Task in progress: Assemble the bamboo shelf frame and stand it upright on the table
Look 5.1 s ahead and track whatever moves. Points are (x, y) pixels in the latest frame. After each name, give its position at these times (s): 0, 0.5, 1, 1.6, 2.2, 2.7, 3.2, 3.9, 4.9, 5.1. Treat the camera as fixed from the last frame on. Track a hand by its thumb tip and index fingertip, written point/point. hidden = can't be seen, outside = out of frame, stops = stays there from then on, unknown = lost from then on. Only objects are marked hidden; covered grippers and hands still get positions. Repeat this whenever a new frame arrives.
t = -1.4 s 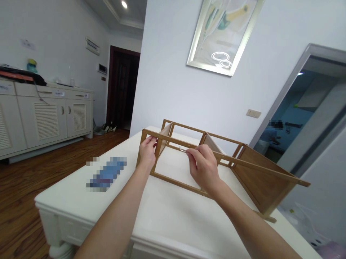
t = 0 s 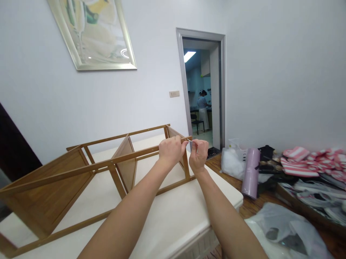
small metal hex key: (190, 142) (189, 142) (190, 142) (189, 142) (196, 138) (189, 139) (188, 140) (186, 140) stops
left hand: (186, 141)/(179, 143) (187, 141)/(179, 143) (189, 142)/(179, 143) (187, 141)/(180, 143) (181, 141)/(185, 137) (181, 141)/(184, 135) (181, 141)/(185, 135) (182, 143)/(184, 135) (185, 151)/(185, 134) (183, 152)/(185, 134)
right hand: (195, 143)/(191, 141) (194, 143)/(189, 141) (194, 144)/(189, 140) (193, 143)/(189, 141) (193, 142)/(195, 137) (192, 143)/(193, 139) (191, 144)/(189, 141) (189, 146)/(185, 142) stops

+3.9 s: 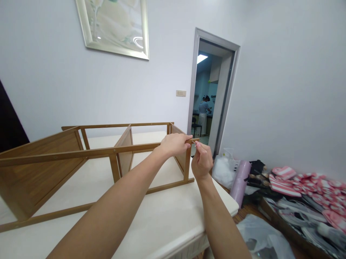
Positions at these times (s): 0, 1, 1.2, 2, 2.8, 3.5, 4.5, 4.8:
small metal hex key: (195, 142) (194, 143) (194, 144) (197, 145) (197, 146) (197, 145) (203, 150) (199, 148)
left hand: (189, 144)/(192, 137) (191, 153)/(192, 136) (189, 153)/(192, 136) stops
right hand: (197, 148)/(195, 144) (193, 150)/(195, 145) (195, 148)/(196, 146) (202, 141)/(201, 141) (197, 149)/(200, 153) (198, 145)/(198, 153) (206, 143)/(206, 150) (207, 145)/(196, 148)

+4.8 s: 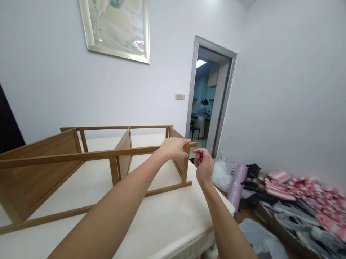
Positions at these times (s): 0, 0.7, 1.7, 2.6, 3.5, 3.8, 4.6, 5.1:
small metal hex key: (197, 152) (194, 147) (192, 146) (192, 146) (191, 147) (189, 145) (130, 187) (128, 192)
left hand: (187, 155)/(190, 140) (187, 155)/(190, 140) (186, 154)/(190, 140) (188, 148)/(190, 140) (186, 150)/(189, 140) (172, 173)/(178, 171) (110, 201)/(110, 201) (110, 195)/(110, 198)
right hand: (204, 149)/(194, 152) (195, 148)/(192, 146) (194, 149)/(191, 148) (193, 149)/(193, 148) (193, 149)/(191, 149) (191, 150)/(190, 149) (130, 189)/(132, 191) (130, 192)/(130, 195)

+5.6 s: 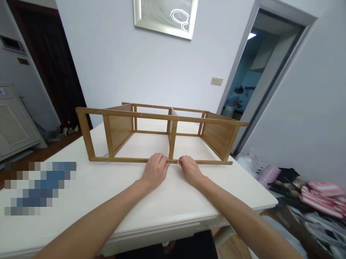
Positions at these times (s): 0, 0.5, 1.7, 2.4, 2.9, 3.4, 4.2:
left hand: (168, 164)/(169, 164) (170, 164)/(171, 162) (173, 168)/(176, 163) stops

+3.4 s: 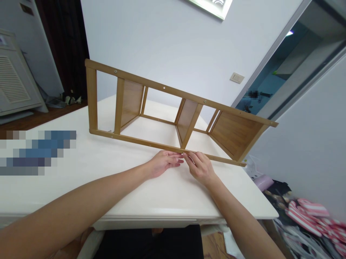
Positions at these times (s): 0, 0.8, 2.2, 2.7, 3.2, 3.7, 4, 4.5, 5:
left hand: (182, 160)/(185, 156) (182, 160)/(185, 155) (183, 157)/(183, 154) (185, 154)/(179, 153) (184, 154)/(180, 153) (182, 154)/(182, 152) (184, 157)/(183, 151) (183, 157)/(183, 152) (175, 143)/(183, 151)
right hand: (189, 160)/(182, 156) (191, 157)/(184, 155) (188, 153)/(188, 146) (185, 153)/(185, 147) (185, 151)/(185, 148) (188, 156)/(187, 149) (187, 156)/(184, 152) (187, 153)/(183, 154) (189, 159)/(185, 154)

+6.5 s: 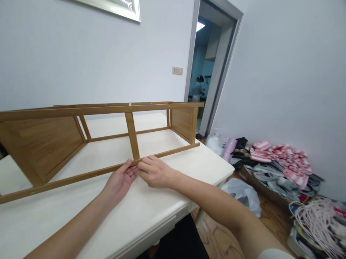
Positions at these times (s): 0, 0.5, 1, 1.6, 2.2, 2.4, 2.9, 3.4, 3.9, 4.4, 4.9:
bamboo shelf frame: (131, 133) (132, 134) (130, 134) (129, 133) (129, 133) (128, 133) (126, 135) stops
small metal hex key: (137, 168) (194, 147) (200, 149) (200, 151) (200, 150) (196, 150) (194, 151) (193, 152) stops
left hand: (132, 161)/(135, 160) (134, 163)/(135, 162) (133, 165)/(134, 163) (132, 165)/(133, 164) (132, 164)/(133, 164) (131, 163)/(132, 163) (122, 160)/(129, 159) (119, 161)/(128, 160) stops
right hand: (141, 171)/(141, 173) (193, 147)/(194, 145) (201, 148)/(200, 149) (201, 150)/(200, 151) (201, 150)/(200, 151) (198, 151)/(197, 153) (197, 151)/(195, 153) (195, 152)/(194, 156) (197, 150)/(196, 158) (198, 152)/(197, 154) (196, 155)/(197, 154)

